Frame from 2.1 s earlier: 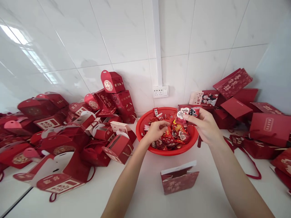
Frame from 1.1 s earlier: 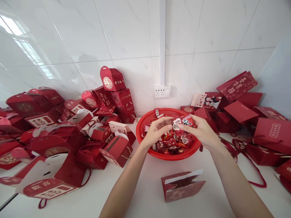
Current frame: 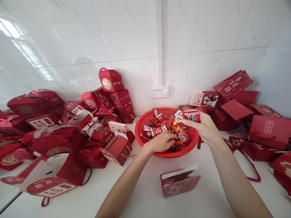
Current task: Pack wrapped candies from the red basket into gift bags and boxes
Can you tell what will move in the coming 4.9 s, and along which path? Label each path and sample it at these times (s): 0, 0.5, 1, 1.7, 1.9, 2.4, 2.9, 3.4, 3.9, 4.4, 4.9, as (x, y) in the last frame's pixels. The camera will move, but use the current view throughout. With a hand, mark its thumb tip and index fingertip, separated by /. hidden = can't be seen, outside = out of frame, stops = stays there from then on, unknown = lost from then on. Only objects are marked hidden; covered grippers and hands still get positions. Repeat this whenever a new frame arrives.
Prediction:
bunch of red and white candy packets: (187, 117) (194, 114) (197, 113) (195, 115) (193, 115) (181, 122) (180, 120) (182, 118) (181, 119) (178, 123) (179, 123)
small red and white wrapped candy: hidden hidden hidden (162, 132) (162, 132) (163, 121) (161, 117) (162, 117) (162, 116) (162, 118) (165, 118)
left hand: (175, 140)/(179, 141) (164, 136)/(171, 127) (170, 137)/(172, 134) (168, 125)/(164, 117) (168, 123)/(165, 119) (167, 111)/(166, 117) (168, 118)/(165, 126) (167, 118)/(164, 128) (167, 117)/(167, 123) (170, 121)/(168, 124) (171, 121)/(172, 123)
right hand: (181, 119)/(183, 114) (188, 117)/(188, 110) (191, 116)/(192, 110) (188, 118)/(189, 111) (186, 119)/(186, 111) (175, 126)/(175, 121) (174, 123)/(175, 119) (177, 119)/(177, 116) (174, 121)/(176, 117) (176, 118)/(175, 116) (171, 127)/(171, 119)

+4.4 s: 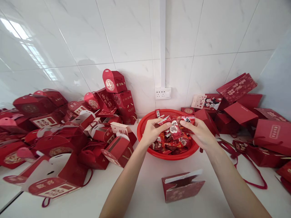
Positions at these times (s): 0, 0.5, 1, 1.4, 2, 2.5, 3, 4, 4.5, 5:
bunch of red and white candy packets: (181, 125) (183, 126) (183, 127) (181, 132) (184, 121) (180, 121) (180, 124) (191, 125) (195, 124) (200, 126)
small red and white wrapped candy: (165, 121) (168, 120) (165, 120) (162, 118) (171, 120) hidden hidden hidden hidden hidden
left hand: (173, 124)/(171, 127) (174, 123)/(175, 126) (172, 121)/(173, 124) (169, 119)/(170, 121) (173, 124)/(171, 115) (175, 123)/(169, 116) (178, 127)/(169, 119) (162, 148)/(168, 147) (171, 148)/(174, 150) (189, 176)/(185, 179)
right hand: (179, 121)/(178, 118) (174, 129)/(174, 122) (174, 131)/(174, 123) (184, 131)/(174, 127) (181, 119)/(182, 118) (185, 114)/(183, 116) (182, 118)/(178, 120) (185, 117)/(185, 121) (192, 114)/(192, 118) (194, 115)/(196, 121)

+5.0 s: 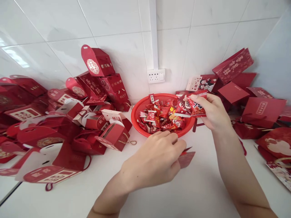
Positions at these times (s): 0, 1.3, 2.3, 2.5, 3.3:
red floral gift bag with gold characters: (186, 159) (173, 158) (172, 159) (174, 155) (181, 136)
bunch of red and white candy packets: (193, 105) (182, 135) hidden hidden hidden
left hand: (181, 152)/(177, 155) (174, 157)/(168, 143) (171, 159)/(170, 139) unknown
right hand: (188, 95)/(190, 101) (177, 141)/(175, 144) (176, 136)/(167, 127) (178, 142)/(168, 121) (184, 111)/(181, 104)

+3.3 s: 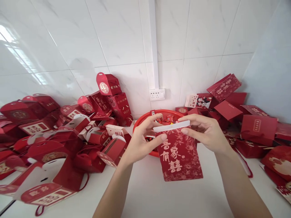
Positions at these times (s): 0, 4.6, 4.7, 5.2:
red floral gift bag with gold characters: (179, 153) (49, 122) stops
red gift box with oval window: (198, 120) (198, 120) (198, 120) (195, 113)
left hand: (166, 134)/(164, 117) (171, 146)/(172, 143) stops
right hand: (181, 129)/(178, 122) (202, 124)/(205, 123) (203, 124)/(205, 124) (203, 115)/(209, 114)

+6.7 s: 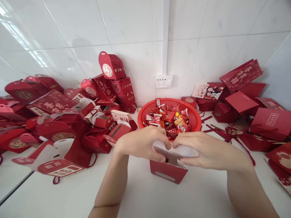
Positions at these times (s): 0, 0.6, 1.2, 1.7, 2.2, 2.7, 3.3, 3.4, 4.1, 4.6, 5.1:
red gift box with oval window: (169, 165) (167, 164) (164, 156) stops
orange-red candy packet: hidden hidden hidden hidden hidden hidden (169, 115) (169, 114) (169, 112) (172, 112) (176, 110)
left hand: (163, 157)/(170, 153) (165, 148)/(160, 155) (165, 123)/(166, 123) (164, 130)/(171, 130) (161, 122)/(170, 124) (176, 135)/(172, 133) (169, 114)/(169, 113) (170, 114)/(169, 111) (172, 114)/(167, 110) (171, 111)/(172, 112) (165, 108)/(166, 103)
right hand: (180, 159)/(176, 154) (180, 164)/(178, 154) (180, 128)/(182, 126) (178, 117)/(181, 116) (178, 116)/(181, 115) (178, 116)/(181, 114) (179, 113)/(179, 112) (179, 113)/(179, 112) (176, 110)/(178, 111) (173, 110)/(174, 112) (176, 111)/(176, 109)

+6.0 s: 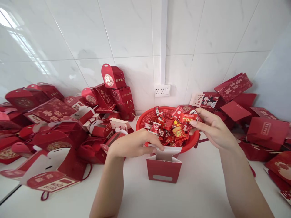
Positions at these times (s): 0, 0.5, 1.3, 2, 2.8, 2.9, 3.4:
bunch of red and white candy packets: (186, 116) (186, 129) (179, 146) (180, 148) (177, 152) (176, 152) (175, 153)
orange-red candy packet: (186, 119) (185, 132) hidden hidden hidden hidden hidden
left hand: (158, 151)/(164, 155) (156, 152)/(164, 150) (155, 162)/(163, 150) (156, 162)/(166, 150) stops
right hand: (189, 120)/(187, 117) (189, 130)/(188, 126) (175, 151)/(172, 147) (177, 155)/(170, 151) (173, 158)/(167, 154) (173, 157)/(167, 154) (173, 157)/(168, 160)

